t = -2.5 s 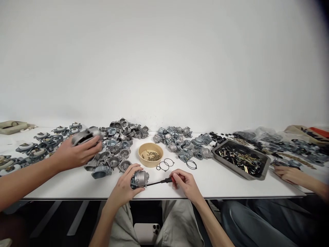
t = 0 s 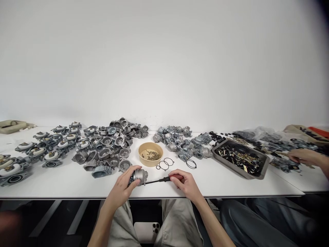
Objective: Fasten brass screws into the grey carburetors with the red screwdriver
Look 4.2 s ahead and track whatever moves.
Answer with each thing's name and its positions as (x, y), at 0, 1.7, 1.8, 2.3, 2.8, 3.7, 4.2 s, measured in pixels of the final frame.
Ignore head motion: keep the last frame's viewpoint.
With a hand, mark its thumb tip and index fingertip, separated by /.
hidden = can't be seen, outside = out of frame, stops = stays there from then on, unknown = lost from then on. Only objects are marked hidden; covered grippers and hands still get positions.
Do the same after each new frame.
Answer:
grey carburetor: (139, 177) (148, 173) stops
red-handled screwdriver: (165, 179) (161, 150) (161, 150) (156, 147) stops
left hand: (138, 179)/(141, 168) (143, 164)/(146, 161) (143, 165)/(147, 161) (142, 164)/(146, 160) (155, 173)/(144, 161) (155, 172)/(145, 162) (157, 174)/(148, 163)
right hand: (170, 176)/(169, 177) (163, 140)/(155, 133) (161, 138)/(157, 138) (157, 137)/(157, 129) (154, 135)/(152, 127) (152, 138)/(151, 125) (155, 136)/(151, 126)

